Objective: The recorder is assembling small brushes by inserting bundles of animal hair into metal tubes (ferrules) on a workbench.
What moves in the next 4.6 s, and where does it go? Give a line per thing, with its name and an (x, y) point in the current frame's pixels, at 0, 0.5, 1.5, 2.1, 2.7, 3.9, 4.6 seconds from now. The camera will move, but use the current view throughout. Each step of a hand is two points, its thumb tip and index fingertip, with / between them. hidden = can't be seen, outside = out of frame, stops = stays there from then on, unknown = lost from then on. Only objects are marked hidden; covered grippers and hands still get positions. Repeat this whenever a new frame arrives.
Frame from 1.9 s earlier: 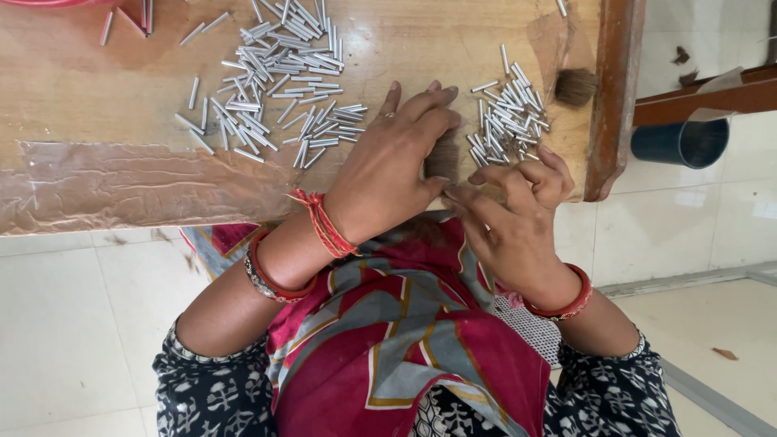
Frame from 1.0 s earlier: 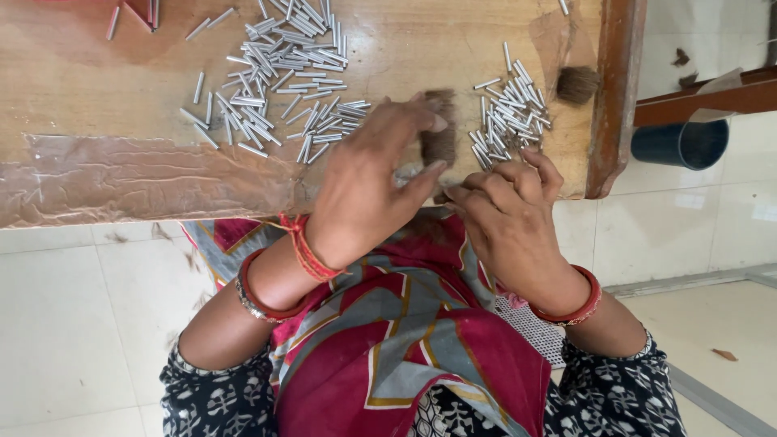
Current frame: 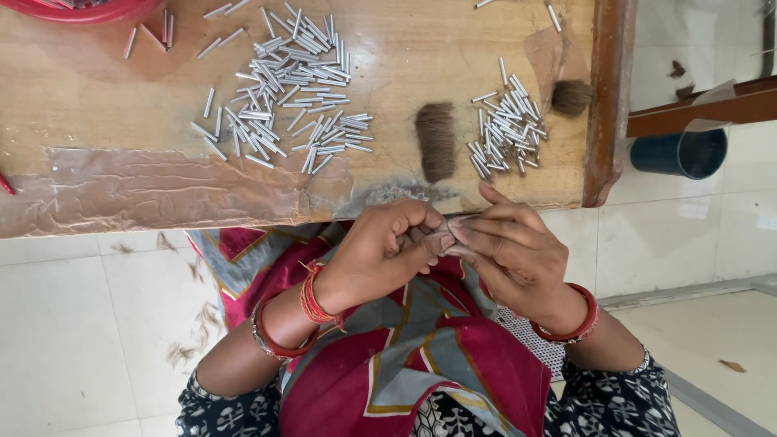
silver metal ferrule: hidden hidden (457, 250) (451, 226) (458, 239) hidden hidden
small tuft of brown hair: (452, 227) (455, 227) (474, 260) hidden hidden hidden hidden
left hand: (442, 241)/(442, 240) (361, 164)/(358, 167) (445, 235)/(443, 229) (435, 223)/(428, 210) (441, 238)/(434, 225) (440, 187)/(457, 136) (439, 178)/(458, 130)
right hand: (458, 250)/(456, 225) (477, 239)/(467, 224) (467, 251)/(470, 243) (472, 235)/(463, 220) (465, 247)/(458, 231) (461, 219)/(453, 203) (458, 225)/(453, 210)

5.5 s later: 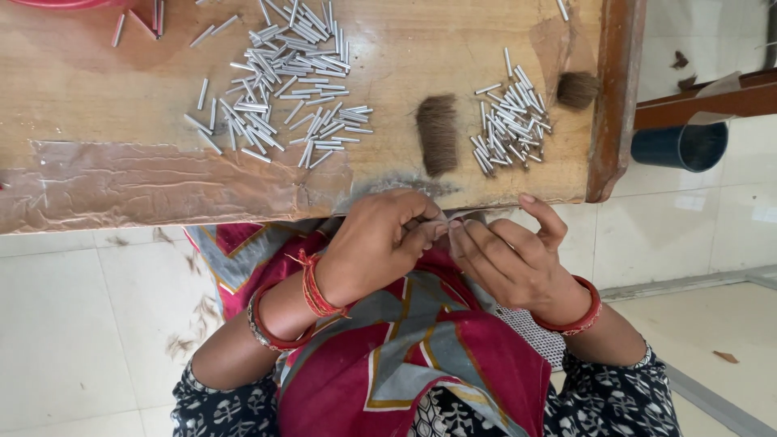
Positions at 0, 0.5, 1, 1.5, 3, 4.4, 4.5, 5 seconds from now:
silver metal ferrule: hidden hidden hidden hidden (454, 231) (464, 227) (467, 228) (506, 180)
left hand: (437, 231)/(434, 222) (442, 241)/(446, 235) (348, 135)/(354, 128) (373, 138)/(376, 128) (437, 222)/(435, 210) (454, 222)/(442, 222) (456, 225)/(448, 224) (453, 183)/(445, 156)
right hand: (460, 234)/(456, 227) (468, 244)/(457, 227) (488, 235)/(470, 219) (488, 233)/(474, 218) (468, 235)/(461, 216) (469, 234)/(466, 220) (480, 238)/(475, 219) (522, 191)/(523, 178)

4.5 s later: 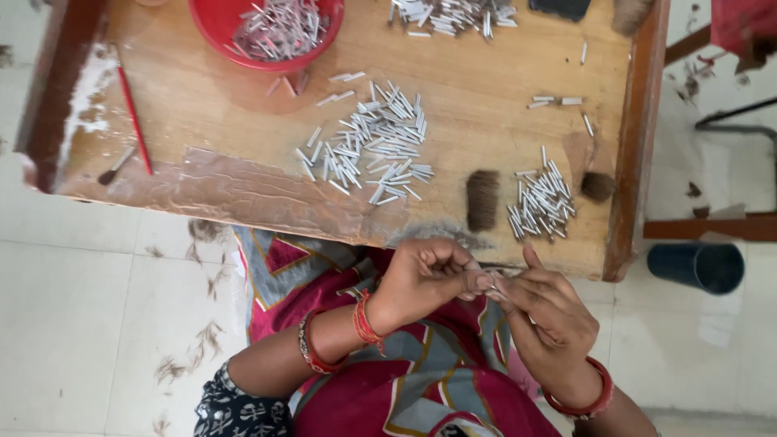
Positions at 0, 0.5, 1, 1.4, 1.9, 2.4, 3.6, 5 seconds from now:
silver metal ferrule: (490, 283) (526, 248) hidden hidden hidden hidden hidden hidden
small tuft of brown hair: hidden hidden hidden hidden hidden (474, 264) (487, 283) (505, 313)
left hand: (480, 280)/(473, 279) (482, 244)/(477, 221) (477, 237)/(482, 224) (480, 247)/(496, 204) (478, 252)/(489, 205) (474, 241)/(472, 204) (475, 283)/(475, 283) (481, 285)/(481, 281)
right hand: (502, 293)/(500, 274) (540, 260)/(541, 248) (514, 271)/(486, 254) (495, 277)/(492, 264) (494, 276)/(489, 268) (491, 277)/(484, 262) (508, 294)/(496, 279) (496, 302)/(501, 292)

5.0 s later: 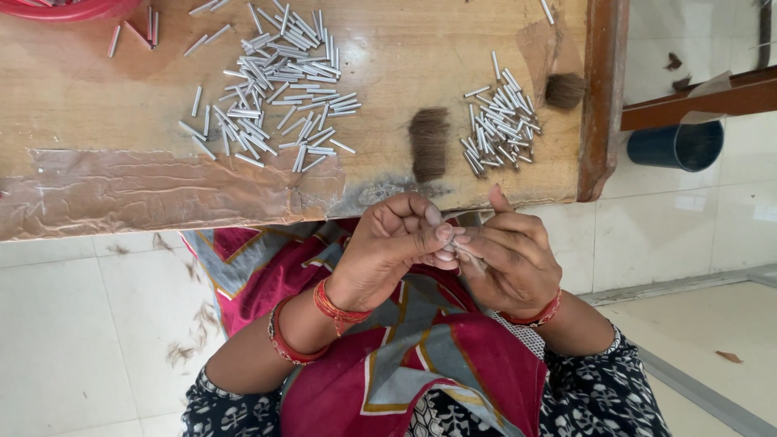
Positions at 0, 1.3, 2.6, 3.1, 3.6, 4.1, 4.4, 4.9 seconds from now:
silver metal ferrule: (450, 246) (506, 160) hidden hidden hidden hidden hidden hidden
small tuft of brown hair: hidden hidden hidden (432, 203) (426, 220) (438, 224) (442, 234) (453, 237)
left hand: (437, 230)/(437, 225) (430, 167)/(429, 141) (435, 187)/(437, 134) (427, 162)/(423, 123) (407, 220)/(400, 201) (430, 235)/(425, 229) (430, 242)/(432, 241) (372, 151)/(374, 142)
right hand: (459, 245)/(459, 235) (515, 175)/(518, 156) (451, 212)/(446, 201) (446, 218)/(443, 202) (440, 227)/(435, 212) (444, 247)/(444, 217) (465, 245)/(449, 232) (472, 234)/(466, 225)

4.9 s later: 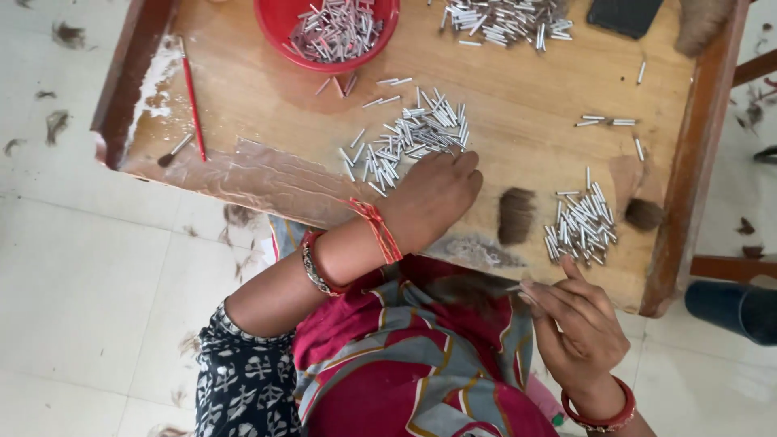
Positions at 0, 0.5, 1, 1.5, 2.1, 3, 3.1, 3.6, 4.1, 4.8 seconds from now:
silver metal ferrule: hidden (499, 272) (504, 288) (504, 278) (506, 283) (507, 287) (504, 287) hidden hidden hidden
pile of hair-filled ferrules: (582, 225) (582, 225) (582, 225) (582, 225) (582, 225) (582, 225) (582, 225) (582, 225) (587, 192) (587, 164)
left hand: (459, 198)/(463, 192) (494, 260)/(492, 252) (497, 272)/(496, 266) (491, 273)/(489, 263) (492, 277)/(489, 268) (489, 280)/(487, 277) (489, 278)/(489, 274) (501, 250)/(496, 236) (539, 238)/(556, 225) (494, 206)/(493, 159)
right hand: (532, 291)/(532, 279) (512, 281)/(517, 273) (511, 288)/(519, 280) (515, 290)/(514, 272) (516, 298)/(518, 276) (522, 297)/(521, 278) (523, 302)/(516, 279) (566, 246)/(604, 213) (571, 235)/(599, 189) (512, 239)/(525, 165)

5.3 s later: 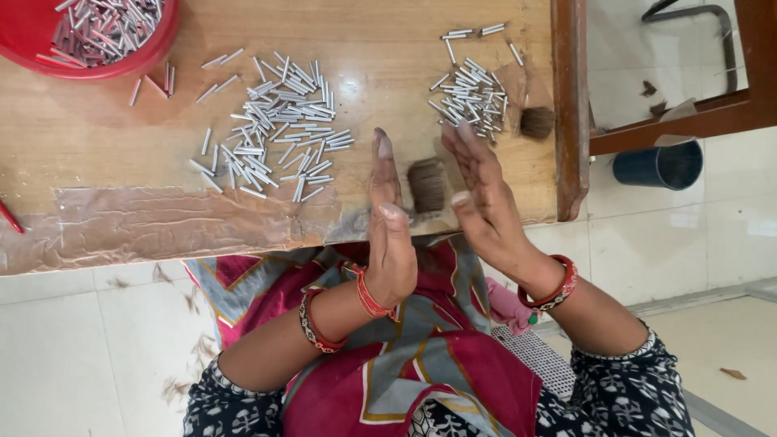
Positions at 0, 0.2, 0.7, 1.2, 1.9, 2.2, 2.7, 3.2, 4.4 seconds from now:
flat bundle of brown hair: (426, 186) (430, 188) (430, 188) (426, 185) (418, 163) (416, 173) (415, 179) (424, 181) (424, 181)
left hand: (390, 207)/(381, 145) (412, 212)/(401, 145) (430, 228)/(428, 169) (430, 212)/(428, 190) (414, 198)/(408, 153) (391, 214)/(400, 152) (426, 189)/(389, 123) (424, 201)/(429, 134) (419, 204)/(429, 130)
right hand: (452, 196)/(466, 124) (482, 214)/(462, 131) (450, 216)/(436, 185) (445, 215)/(437, 198) (446, 233)/(443, 217) (436, 229)/(443, 168) (442, 233)/(439, 190) (468, 233)/(437, 224) (442, 240)/(436, 230)

